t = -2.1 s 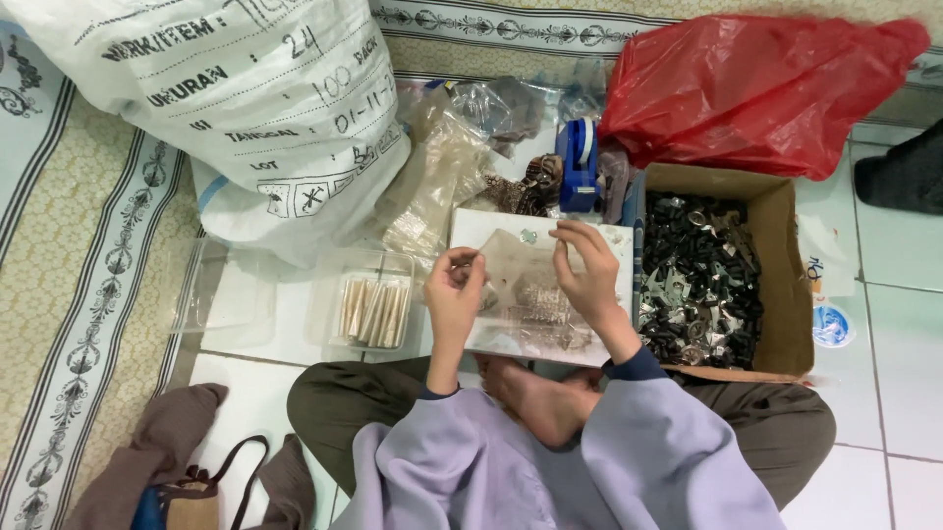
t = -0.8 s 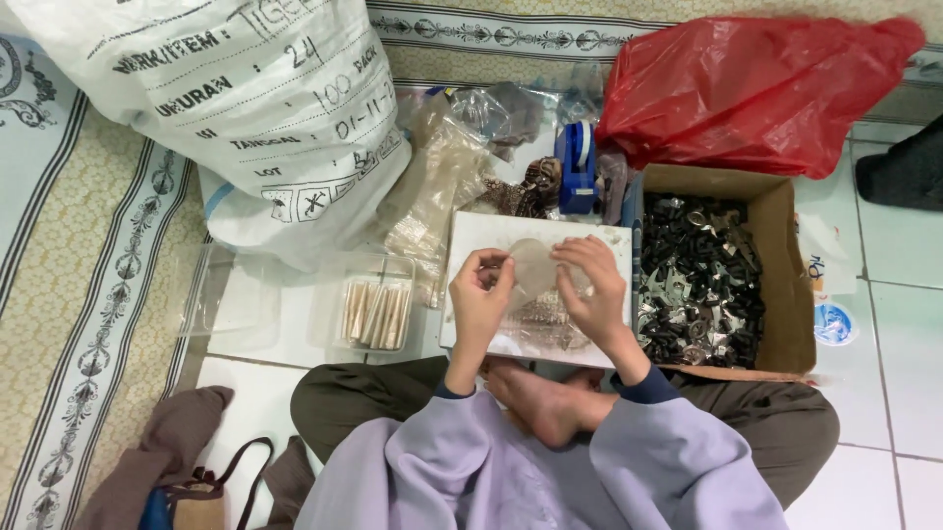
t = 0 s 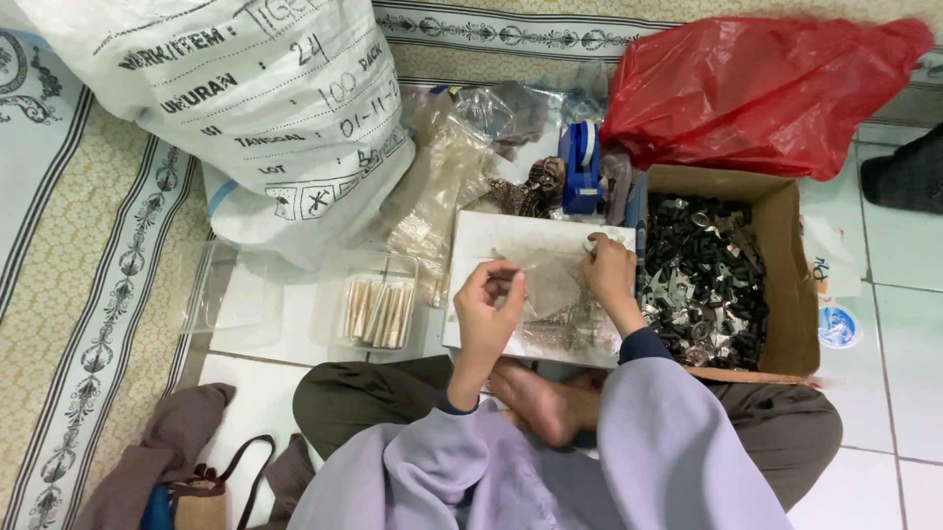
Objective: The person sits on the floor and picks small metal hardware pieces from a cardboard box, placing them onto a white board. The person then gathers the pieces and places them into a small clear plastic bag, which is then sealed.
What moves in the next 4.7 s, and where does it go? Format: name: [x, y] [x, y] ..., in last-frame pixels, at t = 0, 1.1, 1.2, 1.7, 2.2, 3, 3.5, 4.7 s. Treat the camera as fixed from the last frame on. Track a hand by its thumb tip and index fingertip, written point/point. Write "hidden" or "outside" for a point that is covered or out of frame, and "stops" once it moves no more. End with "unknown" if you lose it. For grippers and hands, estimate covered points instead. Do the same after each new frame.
clear plastic sheet: [548, 286] [550, 262] [547, 261] [559, 255] [585, 242] [544, 247] [549, 244] [566, 290]
left hand: [521, 277]/[517, 271] [533, 268]/[528, 265] [544, 272]/[534, 269] [492, 282]/[504, 245] [548, 304]/[541, 292] [554, 322]/[544, 290] [546, 302]/[539, 274] [548, 293]/[550, 282]
right hand: [592, 258]/[592, 241] [520, 329]/[558, 280] [516, 324]/[530, 293] [612, 252]/[584, 284] [609, 265]/[591, 268] [583, 302]/[574, 286] [596, 298]/[591, 282] [595, 292]/[602, 270]

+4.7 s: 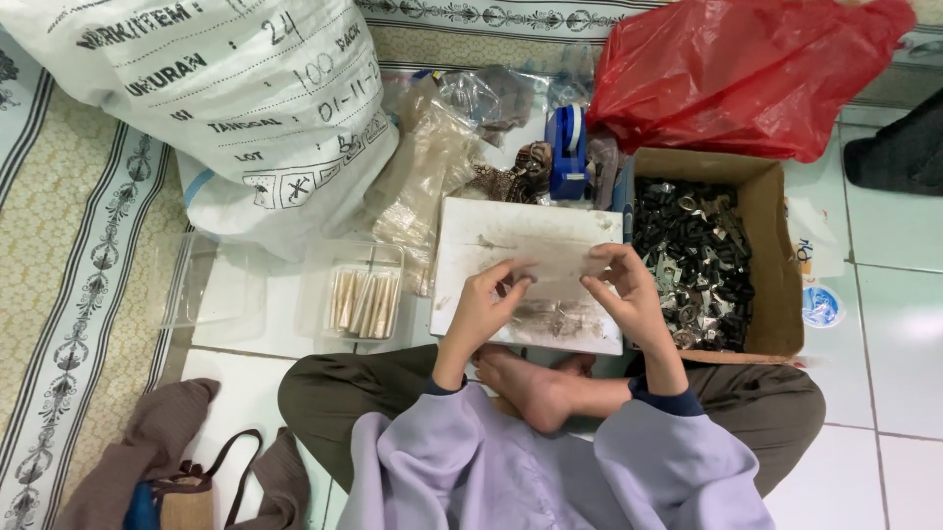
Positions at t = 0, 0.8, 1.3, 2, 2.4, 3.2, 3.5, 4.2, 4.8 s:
clear plastic sheet: [554, 277] [549, 290] [552, 296] [537, 296] [534, 303] [530, 305] [533, 306] stops
left hand: [536, 280]/[537, 269] [505, 280]/[515, 289] [530, 289]/[520, 281] [543, 300]/[522, 279] [532, 296]/[510, 305] [540, 302]/[543, 302] stops
right hand: [583, 278]/[589, 256] [602, 285]/[589, 287] [597, 284]/[581, 291] [552, 292]/[550, 281] [553, 289]/[550, 280] [547, 298]/[544, 289] [553, 296]/[549, 291] [554, 296]/[552, 293] [557, 288]/[556, 285]

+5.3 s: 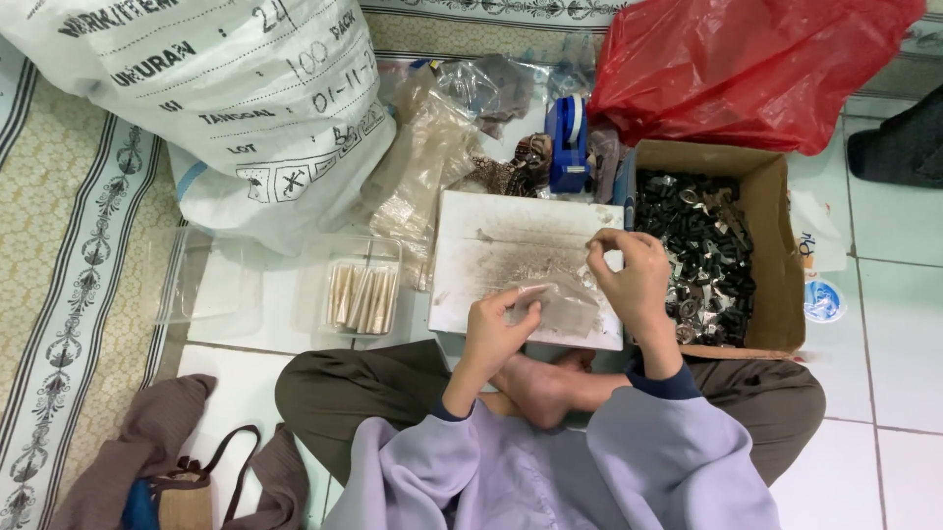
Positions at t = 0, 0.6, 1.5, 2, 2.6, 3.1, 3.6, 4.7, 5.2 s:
clear plastic sheet: [557, 303] [546, 278] [537, 278] [547, 288] [545, 284] [548, 284] [545, 279] [535, 284] [533, 280]
left hand: [547, 308]/[548, 297] [523, 272]/[521, 272] [512, 269]/[481, 231] [523, 271]/[522, 257] [510, 268]/[517, 261] [509, 278]/[526, 271] [518, 274]/[518, 256] [506, 274]/[513, 266] [516, 278]/[514, 266]
right hand: [596, 243]/[593, 242] [595, 276]/[597, 275] [565, 273]/[561, 268] [574, 275]/[571, 268] [580, 261]/[575, 257] [583, 253]/[572, 254] [570, 263]/[570, 248] [558, 273]/[555, 266] [551, 270]/[551, 252]

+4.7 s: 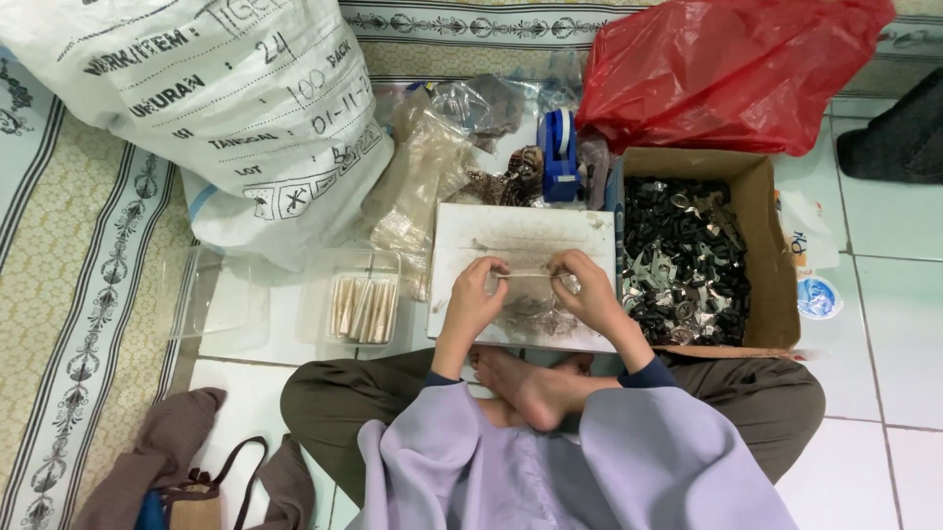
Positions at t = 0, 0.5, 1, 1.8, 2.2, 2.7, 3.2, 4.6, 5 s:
clear plastic sheet: [530, 290] [529, 287] [527, 293] [526, 290] [527, 292] [527, 294] [533, 296] [543, 273] [549, 279]
left hand: [502, 281]/[508, 273] [511, 285]/[509, 273] [502, 278]/[502, 268] [512, 274]/[505, 260] [509, 272]/[509, 262] [515, 274]/[501, 249] [525, 289]/[521, 260] [537, 304]/[517, 274] [536, 305]/[520, 272]
right hand: [553, 278]/[549, 272] [546, 276]/[546, 259] [544, 276]/[544, 270] [539, 274]/[538, 266] [541, 277]/[535, 272] [543, 285]/[541, 276] [544, 285]/[541, 275] [529, 299]/[525, 286] [563, 261]/[571, 233]

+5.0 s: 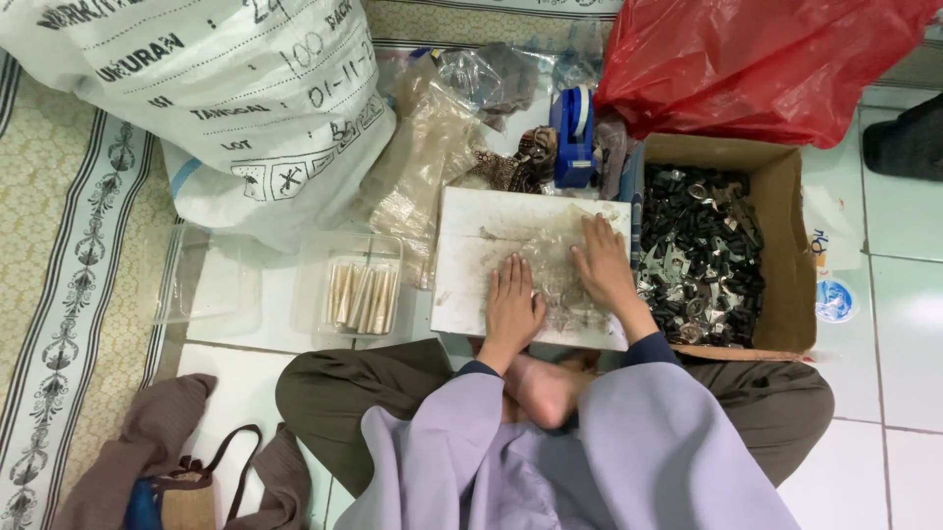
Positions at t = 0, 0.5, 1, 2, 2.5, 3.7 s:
clear plastic sheet: [557, 268] [559, 257] [560, 251] [565, 253] [558, 261] [539, 261]
left hand: [542, 294]/[526, 260] [522, 301]/[509, 264] [524, 291]/[505, 259] [541, 304]/[534, 270] [542, 295]/[530, 263] [535, 246]/[531, 188]
right hand: [572, 250]/[582, 221] [503, 312]/[499, 268] [518, 289]/[515, 250] [506, 302]/[496, 269] [545, 245]/[551, 213] [552, 251]/[554, 244]

